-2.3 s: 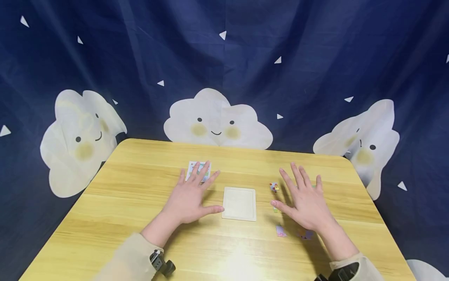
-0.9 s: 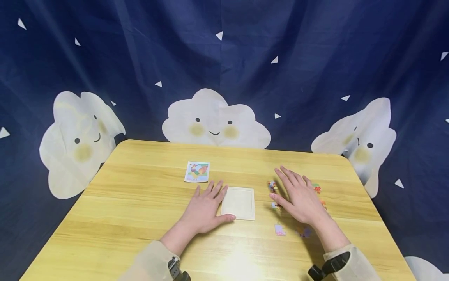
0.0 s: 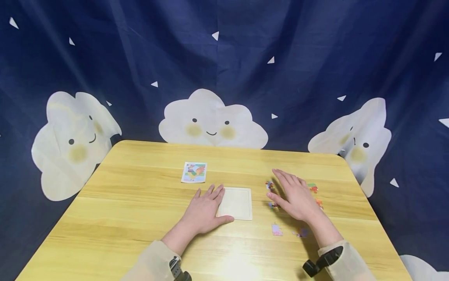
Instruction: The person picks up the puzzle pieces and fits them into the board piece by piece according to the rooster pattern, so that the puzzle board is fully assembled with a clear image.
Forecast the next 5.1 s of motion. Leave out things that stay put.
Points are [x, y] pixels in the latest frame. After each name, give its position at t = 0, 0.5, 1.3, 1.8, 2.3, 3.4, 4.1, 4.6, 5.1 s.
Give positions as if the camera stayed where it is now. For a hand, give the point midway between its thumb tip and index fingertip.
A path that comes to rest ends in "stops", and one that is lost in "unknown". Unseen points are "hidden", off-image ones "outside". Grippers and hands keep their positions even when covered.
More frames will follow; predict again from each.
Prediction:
puzzle piece with rooster head: [269, 186] [269, 186] [270, 185] [270, 186] [271, 186] [267, 186] [257, 188] [247, 191] [238, 192]
right hand: [270, 182] [268, 183] [268, 187] [268, 188] [268, 188] [266, 187] [256, 190] [246, 193] [238, 193]

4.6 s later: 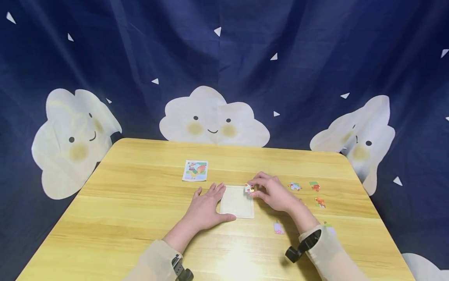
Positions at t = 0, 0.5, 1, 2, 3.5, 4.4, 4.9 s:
puzzle piece with rooster head: [249, 190] [240, 190] [234, 192] [229, 193] stops
right hand: [248, 191] [239, 191] [232, 194] [226, 194] [230, 192] [258, 188] [275, 187]

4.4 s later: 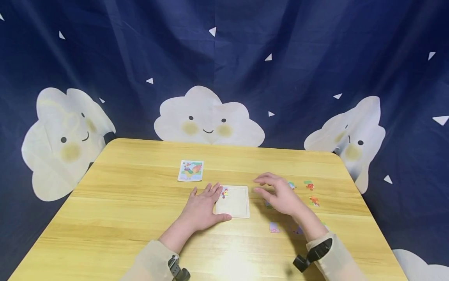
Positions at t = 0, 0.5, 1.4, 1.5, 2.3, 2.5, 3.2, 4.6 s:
light blue puzzle piece: [291, 185] [291, 185] [290, 186] [290, 186] [289, 187] [288, 187] [288, 186] [264, 186]
right hand: [253, 188] [270, 186] [285, 187] [286, 188] [287, 188] [286, 188] [284, 187] [260, 187]

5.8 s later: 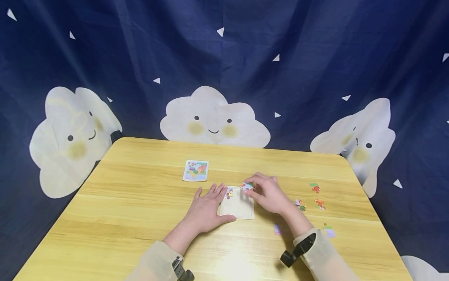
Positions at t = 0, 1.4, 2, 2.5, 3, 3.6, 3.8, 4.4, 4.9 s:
light blue puzzle piece: [247, 187] [237, 192] stops
right hand: [242, 189] [232, 194] [233, 194] [235, 194] [235, 193] [235, 194] [236, 193] [260, 190] [284, 188]

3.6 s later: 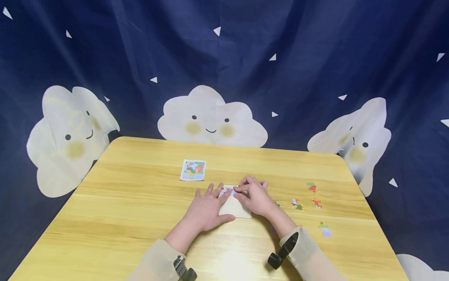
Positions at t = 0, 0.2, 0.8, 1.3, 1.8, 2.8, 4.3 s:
green and red puzzle piece: [311, 187] [311, 187] [311, 187] hidden hidden [313, 188] [291, 183]
right hand: [232, 193] [233, 192] [257, 189] [281, 187] [294, 188] [311, 189] [291, 182]

